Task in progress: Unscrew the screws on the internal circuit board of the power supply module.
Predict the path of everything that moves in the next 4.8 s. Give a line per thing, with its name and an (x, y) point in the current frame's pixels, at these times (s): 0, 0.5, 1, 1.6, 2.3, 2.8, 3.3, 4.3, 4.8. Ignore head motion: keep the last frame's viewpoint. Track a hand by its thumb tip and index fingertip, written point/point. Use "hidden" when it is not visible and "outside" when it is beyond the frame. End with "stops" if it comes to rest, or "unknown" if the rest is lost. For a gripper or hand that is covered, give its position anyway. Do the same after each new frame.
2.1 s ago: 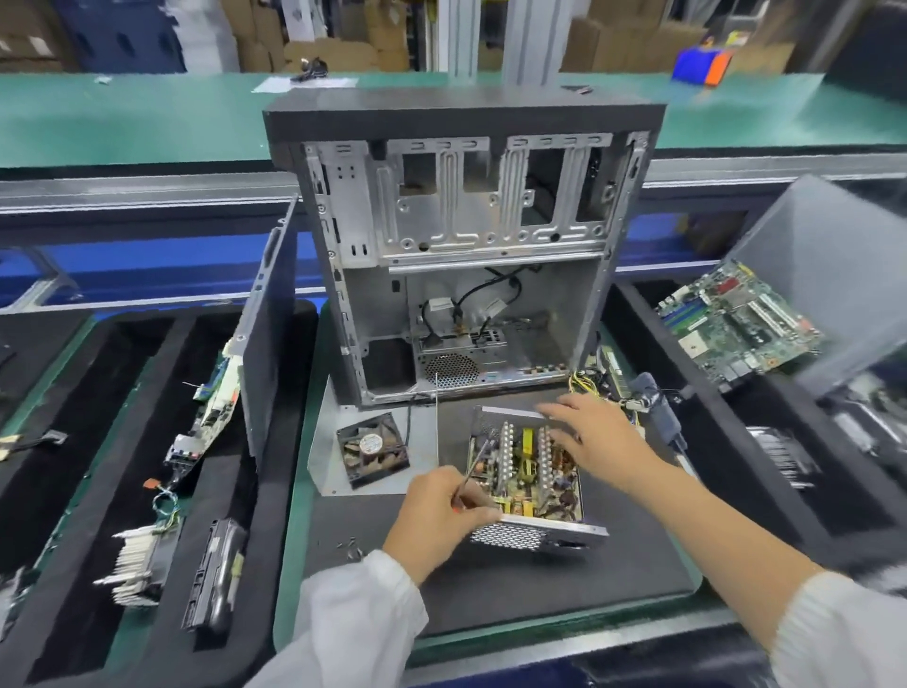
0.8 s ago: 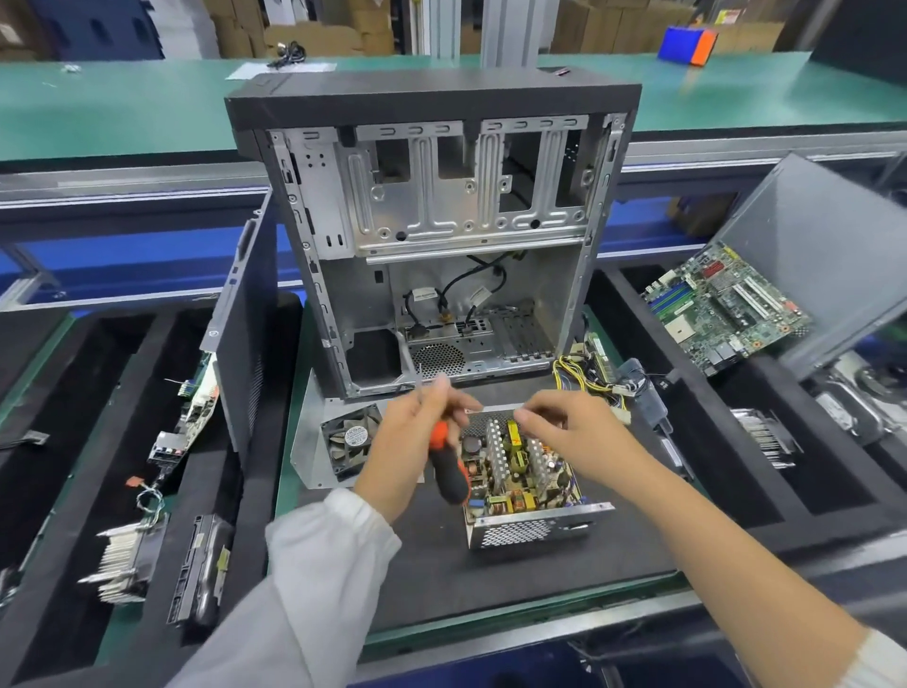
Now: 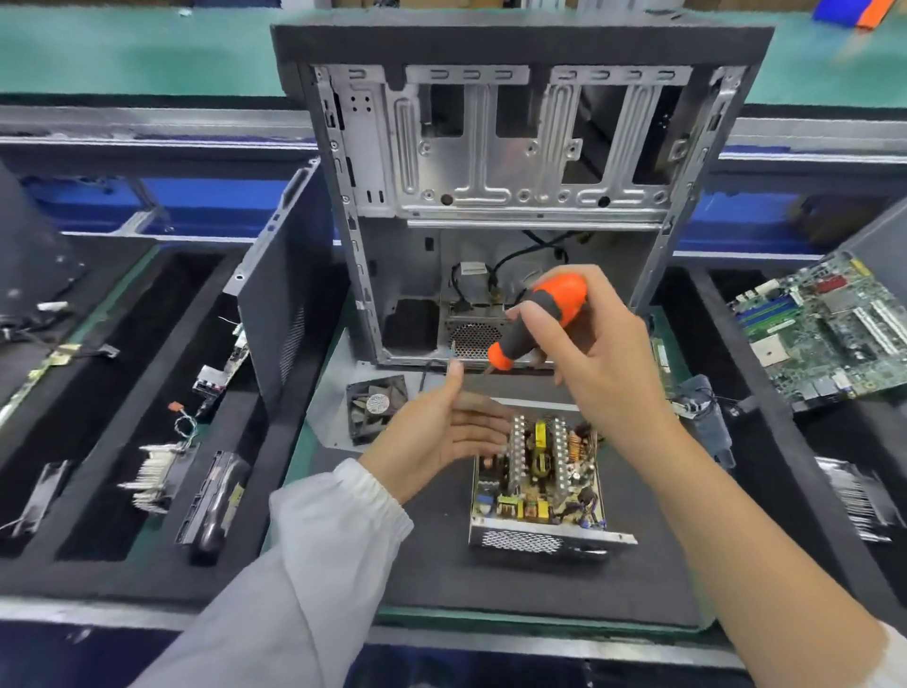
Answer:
orange and black screwdriver: (519, 338) (611, 377) (541, 361) (489, 377) (488, 376) (502, 379) (495, 385) stops
left hand: (461, 363)/(509, 416) (533, 456)/(536, 458) (466, 471)/(479, 445) (469, 468)/(482, 440) (469, 469)/(481, 438) (477, 472)/(489, 444) (483, 443)/(469, 403) (482, 403)/(503, 390) (489, 412)/(504, 400)
right hand: (526, 303)/(535, 294) (622, 327)/(633, 339) (541, 331)/(562, 325) (487, 360)/(505, 347) (490, 355)/(507, 343) (479, 365)/(529, 351) (503, 377)/(492, 361) (480, 370)/(461, 354) (445, 359)/(510, 337)

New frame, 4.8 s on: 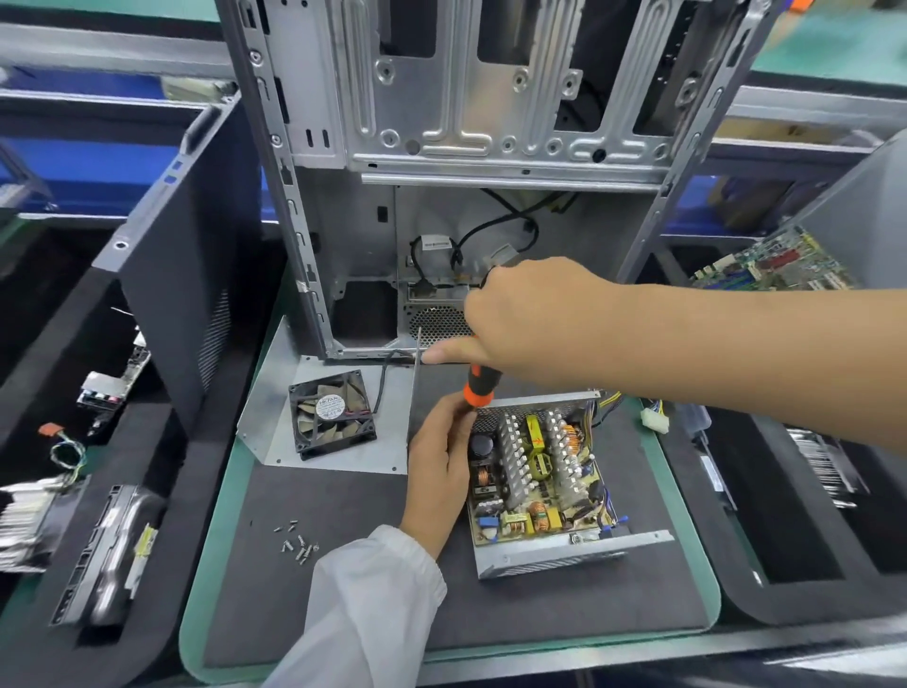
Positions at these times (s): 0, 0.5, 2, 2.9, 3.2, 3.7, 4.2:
orange and black screwdriver: (480, 386) (468, 387) (510, 391) (512, 401) (509, 397) (507, 398) (501, 402)
open power supply module: (541, 482) (543, 485) (563, 501) stops
left hand: (469, 411)/(488, 396) (470, 396)/(496, 388) (502, 415)/(520, 419) (502, 413)/(516, 403) stops
right hand: (423, 351)/(501, 320) (470, 383)/(421, 353) (517, 370)/(495, 361) (454, 371)/(543, 343) (519, 411)/(476, 374) (518, 414)/(473, 383) (507, 413)/(465, 382)

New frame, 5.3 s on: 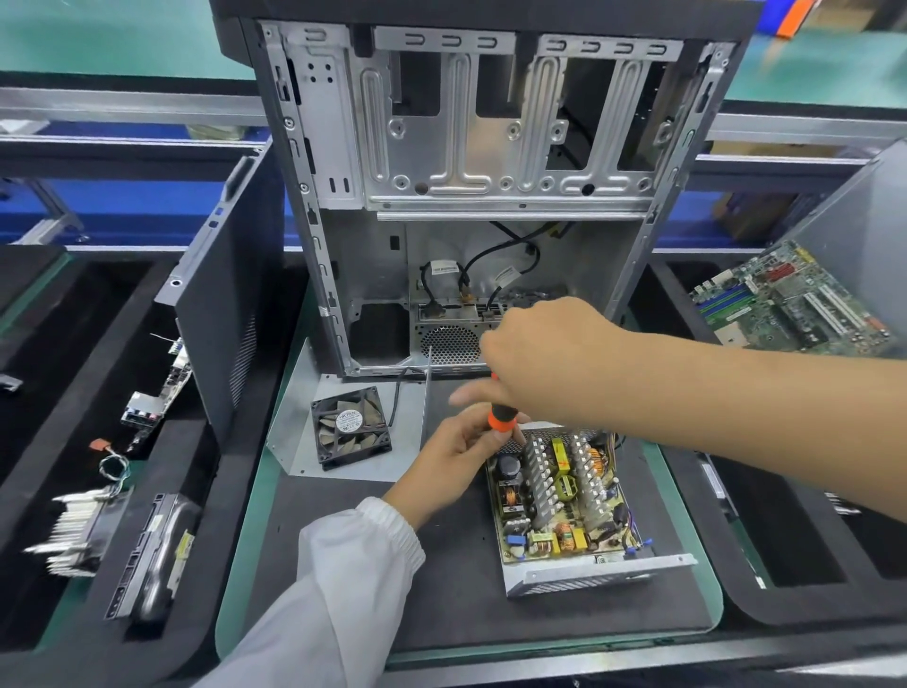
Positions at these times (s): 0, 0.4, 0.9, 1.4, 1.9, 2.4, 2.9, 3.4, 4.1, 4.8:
orange and black screwdriver: (503, 416) (490, 414) (496, 421) (528, 362) (551, 368) (570, 354) (609, 369) (576, 430) (536, 458) (487, 467)
open power supply module: (565, 506) (565, 506) (565, 506) (565, 506) (565, 506) (565, 506) (566, 503) (555, 487) (554, 490) (554, 496)
left hand: (505, 427)/(525, 429) (506, 427)/(519, 438) (501, 450)/(511, 424) (434, 444)/(468, 439) (448, 439)/(474, 440) (493, 455)/(476, 476) (515, 432)/(517, 452) (507, 417)/(507, 418) (484, 503)/(486, 499) (490, 512)/(484, 517)
right hand: (454, 385)/(505, 353) (453, 403)/(496, 351) (456, 394)/(488, 372) (523, 322)/(531, 330) (552, 321)/(558, 337) (565, 311)/(589, 324) (618, 322)/(631, 346) (575, 389)/(596, 406) (523, 429)/(553, 433) (447, 469)/(496, 445)

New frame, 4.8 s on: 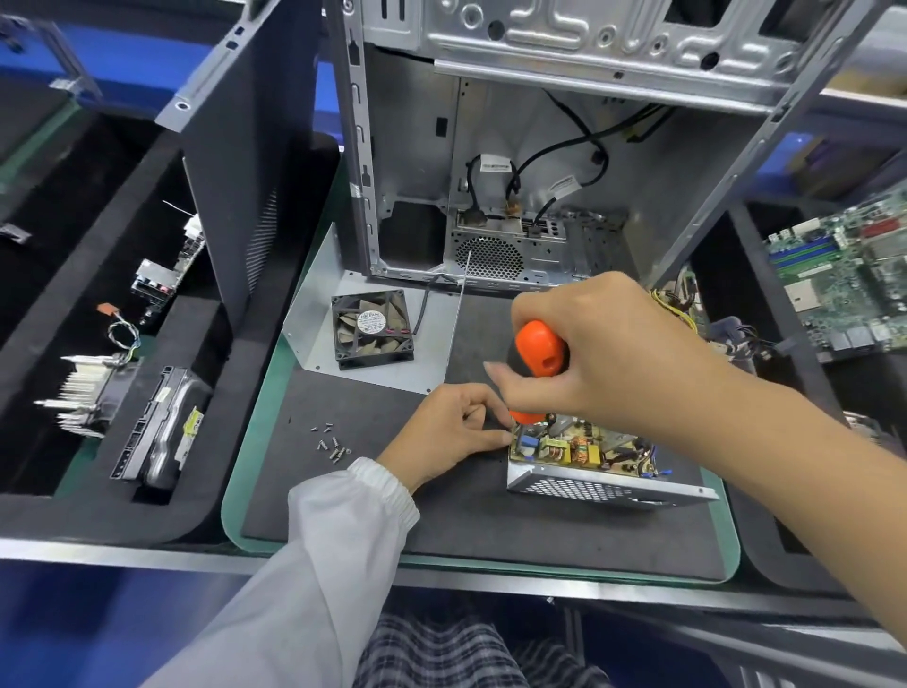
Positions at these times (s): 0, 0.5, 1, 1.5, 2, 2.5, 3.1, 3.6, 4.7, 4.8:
orange and black screwdriver: (536, 380) (540, 381) (558, 397) (561, 406) (567, 401) (570, 395) (575, 402) (567, 406) (570, 397) (577, 398)
left hand: (511, 436)/(508, 439) (491, 427)/(508, 427) (547, 425)/(564, 423) (553, 425)/(558, 404) (553, 426)/(568, 431) (558, 418)/(570, 423) (556, 423)/(567, 429) (571, 426)/(579, 427) (579, 419)/(579, 438) (588, 421)/(582, 438)
right hand: (489, 375)/(547, 359) (502, 400)/(545, 368) (573, 400)/(515, 387) (505, 366)/(600, 349) (529, 368)/(585, 330) (533, 364)/(586, 327) (530, 352)/(607, 337) (550, 352)/(572, 327) (586, 368)/(553, 339) (584, 387)/(554, 351)

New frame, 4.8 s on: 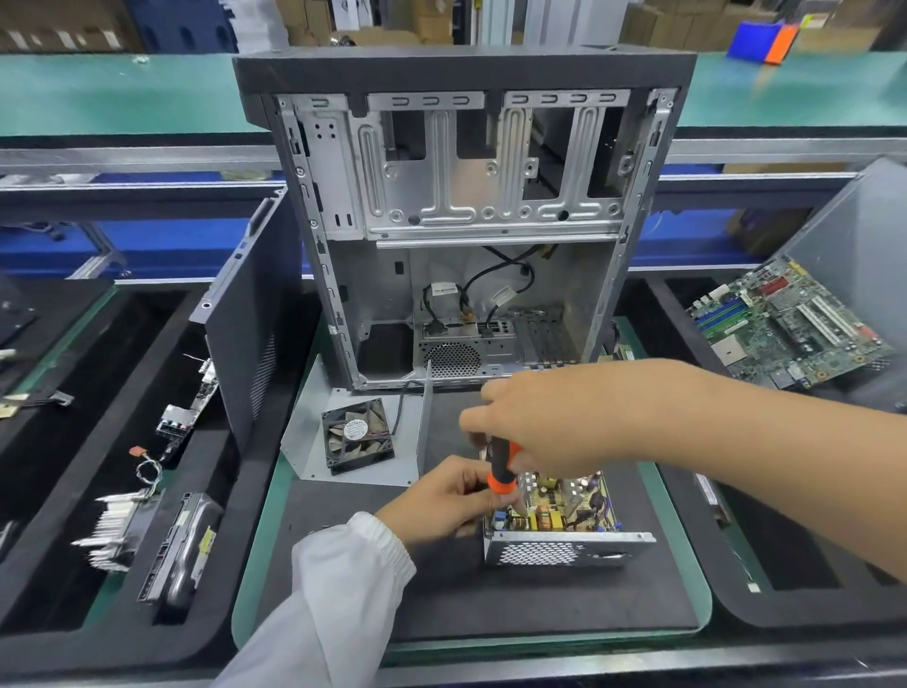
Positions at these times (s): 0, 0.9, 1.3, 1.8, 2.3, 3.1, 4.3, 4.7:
orange and black screwdriver: (502, 468) (498, 466) (485, 470) (483, 461) (481, 472) (487, 422) (604, 373) (637, 418)
open power supply module: (553, 504) (553, 504) (553, 504) (553, 504) (553, 504) (553, 504) (556, 483) (563, 476)
left hand: (525, 486)/(527, 502) (517, 484)/(524, 505) (511, 486)/(512, 510) (508, 486)/(512, 503) (509, 489)/(519, 487) (434, 480)/(448, 502) (515, 422)/(529, 433) (549, 412)/(570, 427)
right hand: (502, 458)/(481, 434) (505, 472)/(461, 438) (495, 454)/(458, 450) (463, 485)/(466, 426) (453, 449)/(482, 415) (468, 388)/(490, 387) (628, 326)/(622, 349) (656, 371)/(648, 397)

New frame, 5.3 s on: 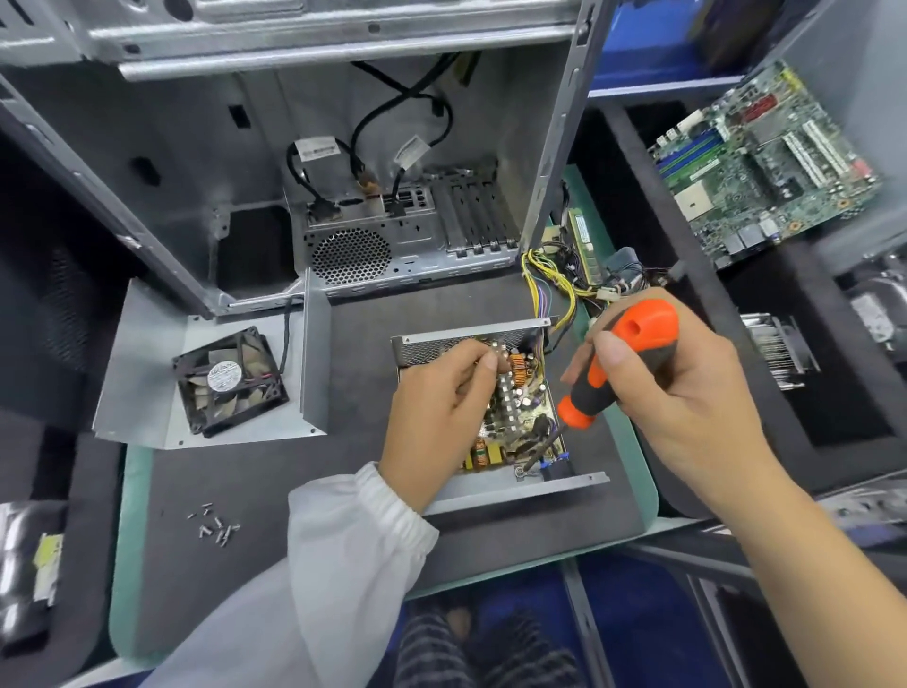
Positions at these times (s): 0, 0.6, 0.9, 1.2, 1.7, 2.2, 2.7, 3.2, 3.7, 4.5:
orange and black screwdriver: (592, 389) (585, 394) (562, 392) (546, 393) (567, 384) (557, 398) (545, 398) (572, 404) (574, 392) (571, 384)
left hand: (486, 355)/(504, 370) (490, 354)/(507, 370) (501, 363)/(512, 368) (532, 447)/(547, 445) (552, 460)/(529, 456) (553, 460)/(534, 452) (541, 461)/(532, 457) (545, 467)/(553, 447) (551, 464)/(566, 441) (556, 456)/(556, 434)
right hand: (600, 328)/(597, 350) (585, 343)/(583, 352) (524, 384)/(542, 363) (509, 410)/(532, 364) (512, 416)/(566, 361) (517, 427)/(512, 361) (508, 421)/(504, 362) (504, 425)/(545, 365) (521, 408)/(533, 365) (532, 392)/(530, 356)

